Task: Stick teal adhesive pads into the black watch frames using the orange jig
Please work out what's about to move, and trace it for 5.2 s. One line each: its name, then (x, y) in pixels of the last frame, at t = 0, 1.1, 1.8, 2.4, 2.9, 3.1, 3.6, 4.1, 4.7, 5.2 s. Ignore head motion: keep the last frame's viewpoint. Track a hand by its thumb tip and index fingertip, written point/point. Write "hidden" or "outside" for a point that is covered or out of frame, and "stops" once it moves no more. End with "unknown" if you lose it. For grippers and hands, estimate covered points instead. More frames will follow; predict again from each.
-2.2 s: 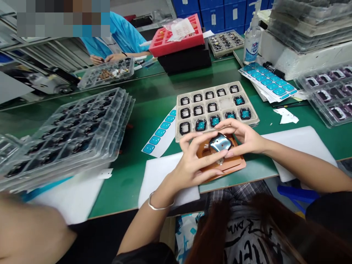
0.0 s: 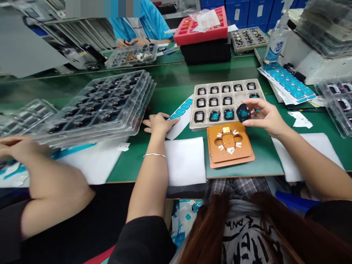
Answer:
black watch frame: (244, 113) (241, 98) stops
black watch frame: (251, 86) (250, 87) (239, 115) (240, 131) (234, 133) (233, 129) (239, 127) (237, 128) (235, 128) (228, 139)
left hand: (181, 120)/(171, 120) (187, 113)/(189, 113) (225, 160)/(231, 143) (226, 164)/(231, 145) (224, 168)/(234, 148) (223, 155)/(232, 138) (225, 154)/(229, 145) (226, 158)/(230, 145) (226, 153)/(228, 143) (228, 149)/(224, 131)
right hand: (242, 124)/(242, 103) (253, 86)/(247, 81) (244, 117)/(239, 111) (242, 145)/(244, 139) (241, 137)/(238, 129) (238, 142)/(239, 139) (237, 137)/(241, 134) (242, 133)/(240, 129) (236, 135)/(237, 129) (232, 146)/(229, 139)

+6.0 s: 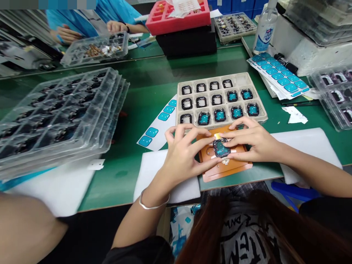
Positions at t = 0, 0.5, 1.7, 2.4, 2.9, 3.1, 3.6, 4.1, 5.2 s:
black watch frame: (221, 147) (228, 147) (227, 147) (221, 162) (222, 158) (223, 158) stops
teal adhesive pad: (222, 148) (228, 147) (227, 147) (222, 162) (223, 158) stops
left hand: (222, 157)/(214, 141) (224, 173)/(230, 133) (220, 156)/(228, 141) (220, 173)/(219, 175) (226, 172)/(219, 156) (225, 170)/(220, 155) (223, 166)/(222, 156) (222, 166)/(222, 157) (227, 170)/(223, 153)
right hand: (228, 155)/(224, 147) (228, 161)/(220, 130) (234, 149)/(216, 136) (232, 173)/(221, 149) (230, 153)/(221, 145) (229, 152)/(222, 145) stops

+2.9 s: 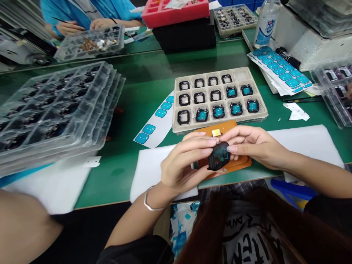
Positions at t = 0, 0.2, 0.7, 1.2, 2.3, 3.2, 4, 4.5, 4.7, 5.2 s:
black watch frame: (219, 156) (220, 156) (222, 156) (222, 158) (222, 157) (222, 161) (222, 159) (230, 159) (231, 158) (223, 143)
teal adhesive pad: (220, 156) (221, 156) (223, 156) (224, 157) (223, 157) (224, 161) (224, 158) (231, 158) (232, 157) (224, 144)
left hand: (223, 170)/(215, 154) (222, 169)/(216, 153) (220, 165)/(219, 154) (219, 164)/(219, 155) (225, 168)/(219, 151) (213, 168)/(219, 168) (214, 166)/(219, 155) (223, 168)/(229, 158) (224, 167)/(227, 154) (214, 151)/(220, 149)
right hand: (227, 151)/(218, 143) (226, 150)/(220, 143) (226, 149)/(221, 142) (226, 150)/(221, 144) (226, 150)/(222, 145) (231, 161)/(227, 152) (230, 168)/(230, 151) (221, 173)/(234, 151) (221, 169)/(232, 152) (231, 150)/(224, 137)

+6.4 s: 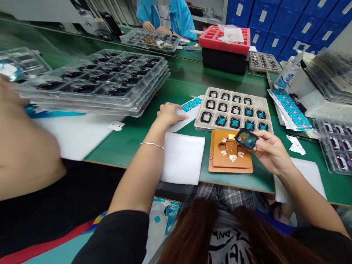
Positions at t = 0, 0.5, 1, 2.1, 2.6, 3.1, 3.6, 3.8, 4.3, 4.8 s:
black watch frame: (246, 139) (260, 99) hidden (259, 103) stops
black watch frame: (247, 101) (247, 101) (247, 99) (244, 119) (246, 132) (247, 131) (244, 136) (243, 133) (243, 131) (241, 135)
teal adhesive pad: (247, 139) hidden hidden (259, 103) stops
teal adhesive pad: (186, 108) (186, 108) (186, 108) (185, 106) (232, 147) stops
left hand: (186, 117)/(182, 110) (192, 108)/(181, 110) unknown
right hand: (256, 141)/(255, 134) (258, 102)/(256, 100) (248, 106)/(245, 102) (249, 123)/(249, 116) (246, 145)/(246, 146) (249, 145)/(249, 133) (241, 149)/(245, 140) (240, 147)/(248, 144) (241, 149)/(244, 142) (239, 149)/(241, 144)

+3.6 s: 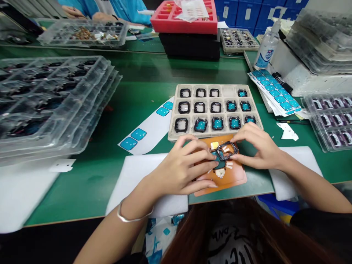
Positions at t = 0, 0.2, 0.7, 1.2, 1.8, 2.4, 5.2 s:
black watch frame: (227, 150) (226, 146) (225, 145) (224, 149) (216, 159) (216, 160) (307, 152)
teal adhesive pad: (218, 160) (219, 161) (219, 162) (218, 161) (217, 160) (217, 160) (290, 136)
left hand: (217, 184)/(217, 166) (218, 184)/(217, 167) (218, 182)/(221, 161) (217, 175)/(215, 165) (216, 171)/(213, 149) (216, 169)/(213, 152) (150, 132)/(129, 128)
right hand: (230, 160)/(232, 146) (228, 157)/(237, 151) (229, 160)/(232, 151) (228, 160)/(229, 152) (223, 172)/(223, 163) (223, 171)/(225, 164) (306, 120)/(285, 139)

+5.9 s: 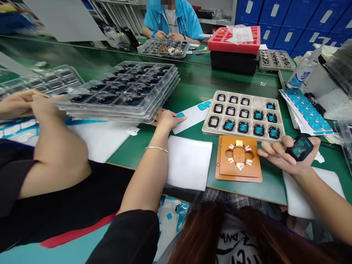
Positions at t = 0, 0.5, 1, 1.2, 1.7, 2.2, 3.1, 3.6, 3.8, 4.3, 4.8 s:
black watch frame: (300, 147) (298, 149) (296, 150) (294, 149) (291, 148) (287, 146) (260, 103) stops
black watch frame: (245, 101) (245, 101) (245, 101) (245, 101) (245, 101) (245, 101) (245, 101) (247, 100) (247, 98) (251, 147) (251, 146)
teal adhesive pad: (299, 148) (299, 149) (296, 151) (294, 150) (291, 147) (287, 146) hidden hidden hidden (260, 102) (260, 102)
teal adhesive pad: (180, 115) (180, 115) (180, 115) (186, 116) (251, 151) (246, 150) (241, 157) (241, 158) (241, 157) (243, 156) (244, 154)
right hand: (315, 138)/(292, 148) (316, 139)/(289, 149) (311, 140)/(284, 149) (305, 140)/(282, 149) (299, 140)/(277, 148) (296, 140)/(275, 148) (256, 105)/(255, 101) (247, 107)/(242, 102) (247, 105)/(244, 100) (252, 141)/(247, 142) (247, 158)/(247, 149)

